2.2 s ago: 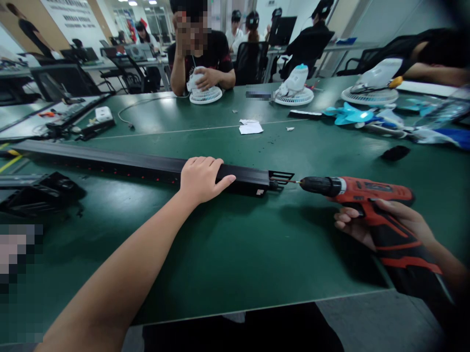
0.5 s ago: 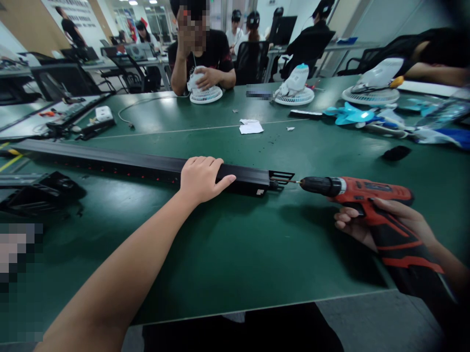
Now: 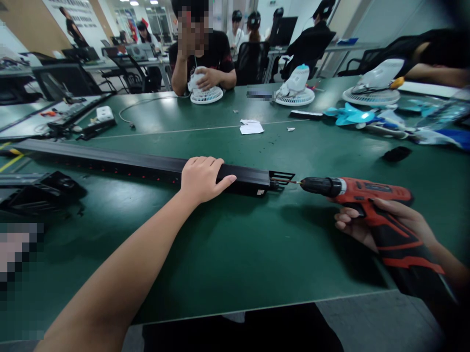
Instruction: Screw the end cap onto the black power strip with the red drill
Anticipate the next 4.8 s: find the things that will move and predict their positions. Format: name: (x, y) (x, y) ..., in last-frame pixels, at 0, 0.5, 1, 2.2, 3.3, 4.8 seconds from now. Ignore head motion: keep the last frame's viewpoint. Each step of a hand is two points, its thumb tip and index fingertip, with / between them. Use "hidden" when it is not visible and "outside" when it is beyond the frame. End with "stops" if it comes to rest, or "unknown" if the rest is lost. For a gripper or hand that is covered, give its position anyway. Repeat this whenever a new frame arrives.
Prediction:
right hand: (368, 198)/(348, 197) (368, 198)/(349, 197) (369, 198)/(356, 203) (365, 199)/(361, 210) (363, 198)/(356, 205) unknown

